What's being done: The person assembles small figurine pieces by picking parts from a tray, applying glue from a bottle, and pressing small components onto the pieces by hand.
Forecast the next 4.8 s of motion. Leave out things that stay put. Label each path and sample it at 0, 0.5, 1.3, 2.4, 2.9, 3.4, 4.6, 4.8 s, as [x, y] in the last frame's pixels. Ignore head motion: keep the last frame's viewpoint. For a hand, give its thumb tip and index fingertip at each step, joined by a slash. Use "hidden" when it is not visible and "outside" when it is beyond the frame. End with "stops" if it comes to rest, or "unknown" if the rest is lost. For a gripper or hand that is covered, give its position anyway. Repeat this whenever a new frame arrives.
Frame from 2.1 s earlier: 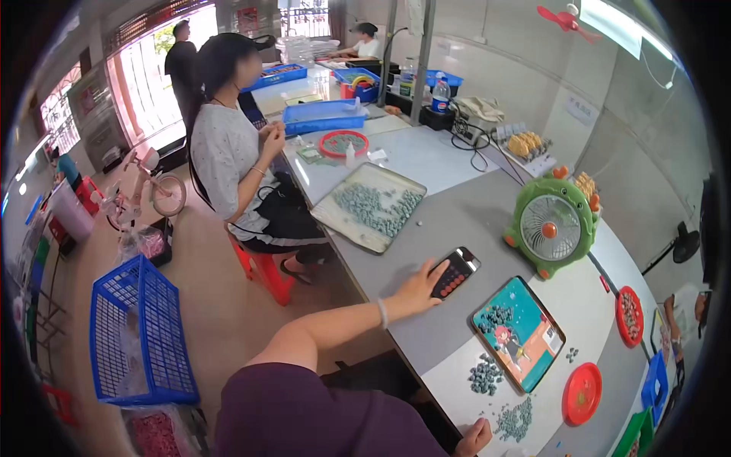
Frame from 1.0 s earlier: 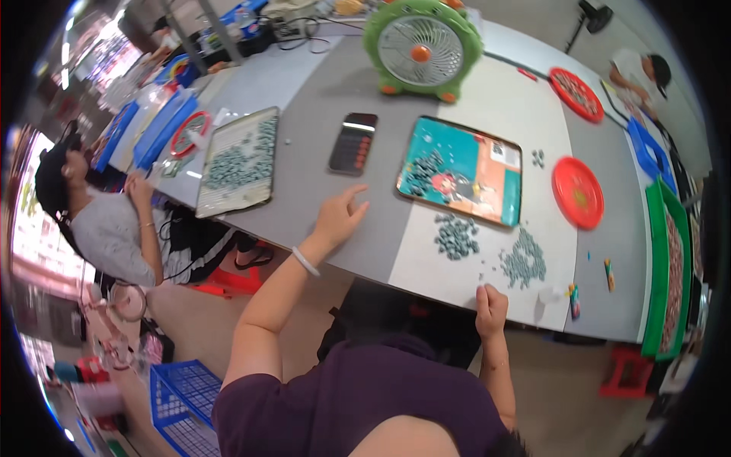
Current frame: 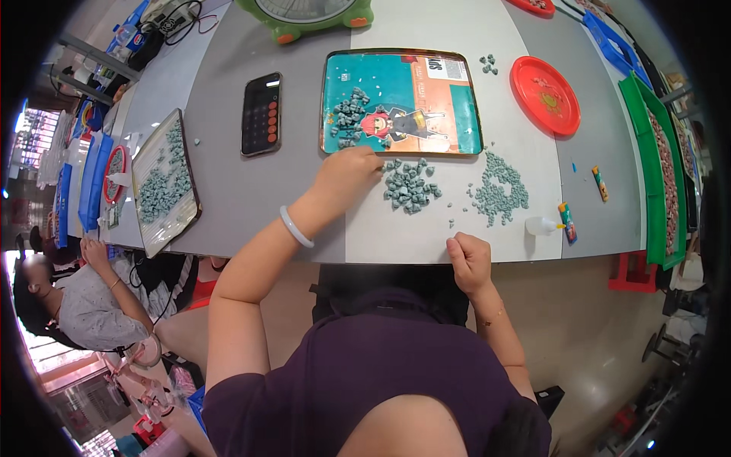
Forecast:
white glue bottle with yellow nozzle: [540, 226] [540, 226] [460, 240] [456, 242] [457, 242] [482, 235] [541, 226] [541, 226]
teal figurine piece: hidden [361, 217] [410, 233] stops
left hand: [376, 176]/[380, 170] [360, 222]/[362, 216] [415, 241]/[410, 226] [417, 244]/[410, 227] [417, 244]/[410, 227] [417, 242]/[410, 225] [412, 238]/[407, 225] [411, 238]/[406, 226]
right hand: [449, 239]/[462, 256] [556, 238]/[568, 233] [462, 245]/[463, 224] [473, 242]/[459, 229] [474, 243]/[462, 229] [487, 238]/[484, 224] [459, 206]/[458, 203] [457, 208]/[455, 204]

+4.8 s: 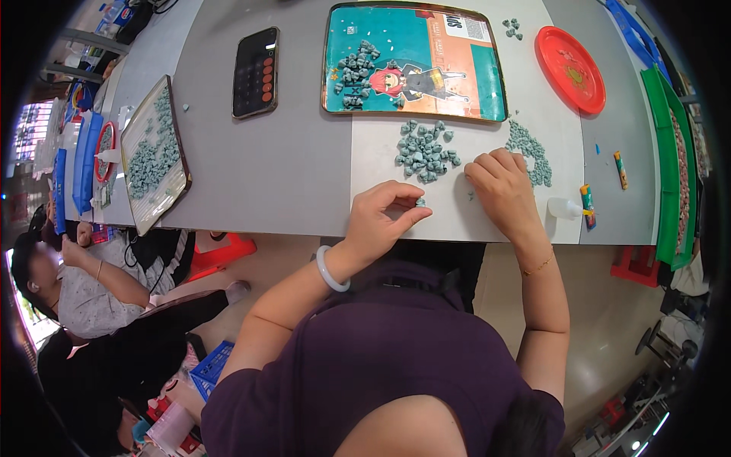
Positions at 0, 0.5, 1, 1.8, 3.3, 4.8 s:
white glue bottle with yellow nozzle: [563, 209] [563, 209] [563, 209] [563, 209] [563, 209] [478, 220]
left hand: [426, 212]/[420, 198] [428, 218]/[425, 202] [427, 226]/[425, 212] [408, 209]/[416, 202] [386, 96]/[386, 87] [412, 205]/[417, 189]
right hand: [476, 180]/[475, 176] [438, 213]/[441, 210] [433, 216]/[436, 209] [430, 213]/[429, 210] [466, 259]/[460, 241] [471, 230]/[478, 205]

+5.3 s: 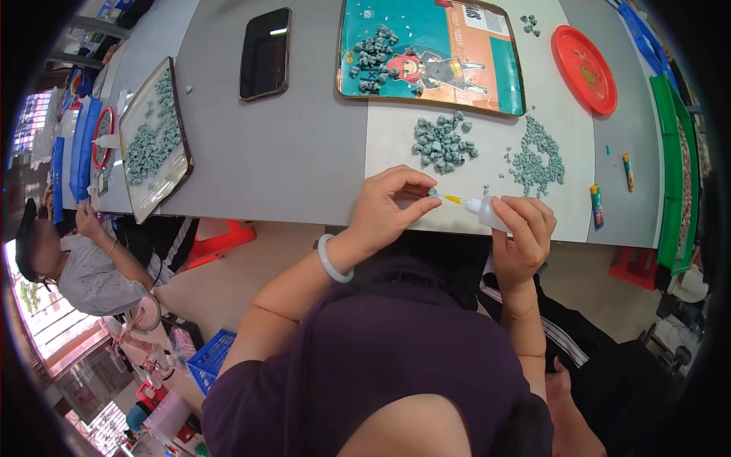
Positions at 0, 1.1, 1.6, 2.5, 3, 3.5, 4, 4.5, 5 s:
white glue bottle with yellow nozzle: [491, 213] [491, 212] [568, 214] stops
teal figurine piece: [433, 192] [433, 194] [432, 195] [432, 197] [433, 197] [435, 197] [438, 202] [437, 205] [437, 209]
tiny teal component: [484, 192] [484, 192] [484, 192] [482, 198] [480, 201] [480, 201] [450, 206] hidden hidden
left hand: [435, 202]/[433, 187] [436, 204]/[433, 190] [434, 204]/[433, 190] [432, 205]/[432, 191] [433, 206]/[432, 192] [436, 208]/[434, 192] [438, 211]/[439, 196] [434, 217]/[439, 203] [426, 209]/[438, 201]
right hand: [501, 215]/[497, 200] [503, 219]/[500, 203] [558, 211]/[574, 204] [488, 203]/[489, 197] [488, 207]/[489, 203] [490, 208]/[490, 203] [459, 207]/[461, 205] [444, 209]/[450, 204] [439, 214]/[444, 207]

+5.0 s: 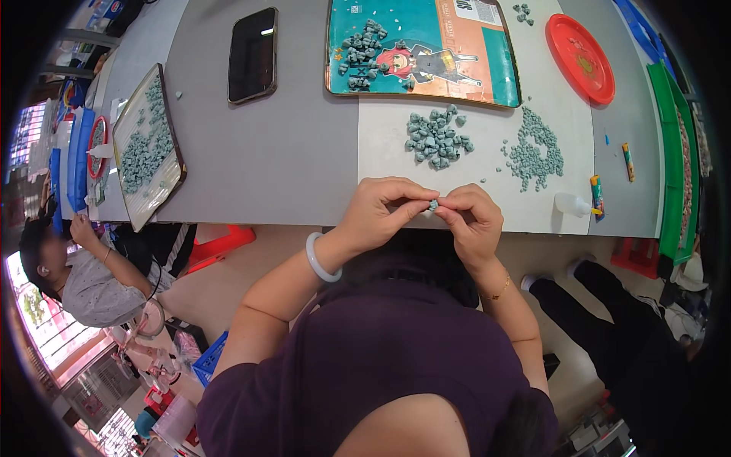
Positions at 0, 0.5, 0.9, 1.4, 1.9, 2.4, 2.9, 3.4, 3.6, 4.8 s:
white glue bottle with yellow nozzle: [572, 206] [572, 206] [572, 206] [572, 206] [509, 206] [496, 211] [493, 210] [497, 210] [508, 210] [566, 206]
teal figurine piece: hidden hidden hidden [397, 142] [433, 190] [435, 196] stops
tiny teal component: [483, 181] [483, 181] [483, 181] [483, 181] [483, 181] [483, 181] [483, 181] [483, 181] [483, 181] [459, 197]
left hand: [422, 206]/[434, 197] [423, 197]/[430, 185] [401, 105]/[412, 92] [390, 140]/[394, 138] [430, 201]/[432, 184] [441, 206]/[436, 191] stops
right hand: [436, 211]/[441, 203] [440, 204]/[440, 197] [448, 200]/[442, 189] [573, 218]/[595, 219] [495, 216]/[503, 190] [509, 214]/[501, 198] [508, 214]/[499, 199] [512, 215]/[504, 200] [514, 213]/[513, 197] [468, 200]/[470, 195]

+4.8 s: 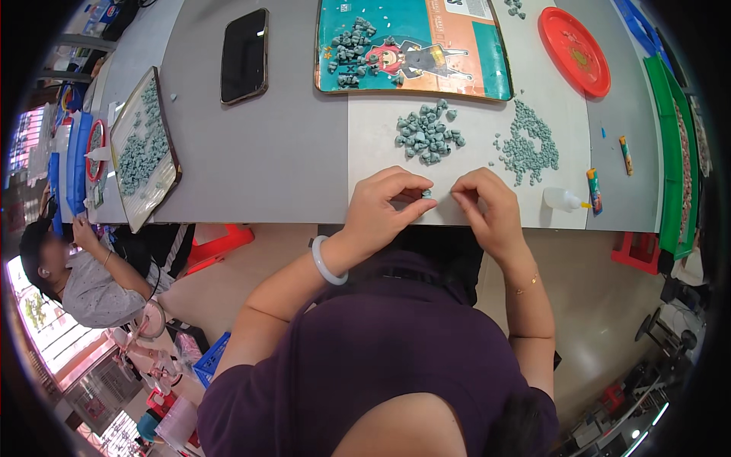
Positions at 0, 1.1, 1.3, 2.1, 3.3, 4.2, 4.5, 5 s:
white glue bottle with yellow nozzle: [561, 200] [561, 200] [561, 200] [561, 200] [492, 197] [489, 201] stops
left hand: [432, 204]/[430, 187] [421, 201]/[431, 192] [420, 199]/[432, 193] [398, 131]/[406, 120] [422, 190]/[428, 178] [430, 196]/[426, 180] stops
right hand: [461, 195]/[462, 190] [434, 204]/[438, 199] [434, 202]/[437, 198] [458, 203]/[453, 200] [483, 203]/[492, 183] [498, 203]/[495, 188] stops

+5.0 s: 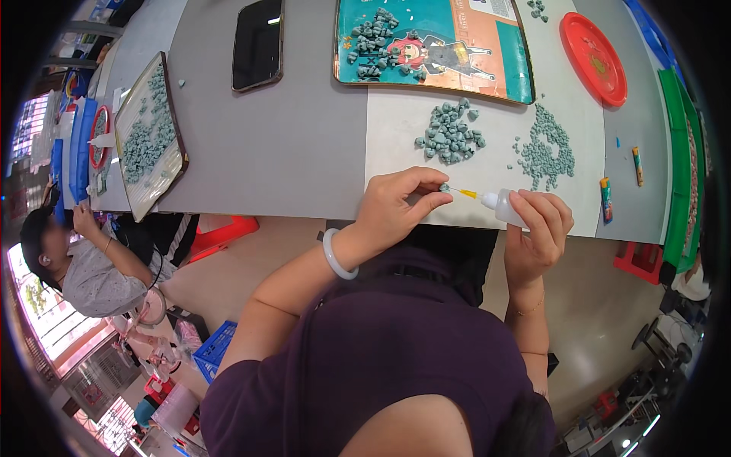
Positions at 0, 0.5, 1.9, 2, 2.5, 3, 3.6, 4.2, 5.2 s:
white glue bottle with yellow nozzle: [508, 207] [537, 205] [568, 206] stops
tiny teal component: [508, 166] [508, 166] [508, 166] [492, 177] [461, 197] hidden hidden hidden hidden
left hand: [449, 199]/[445, 181] [448, 197]/[444, 180] [447, 198]/[446, 181] [446, 198]/[446, 180] [450, 202]/[449, 185] [446, 207]/[449, 193] [436, 195]/[448, 189] [435, 193]/[447, 188] [423, 113]/[440, 108]
right hand: [517, 208]/[514, 194] [531, 207]/[539, 193] [503, 187]/[504, 181] [499, 183]/[501, 178] [469, 198]/[470, 194] [454, 201]/[457, 194] [449, 202]/[454, 196] stops

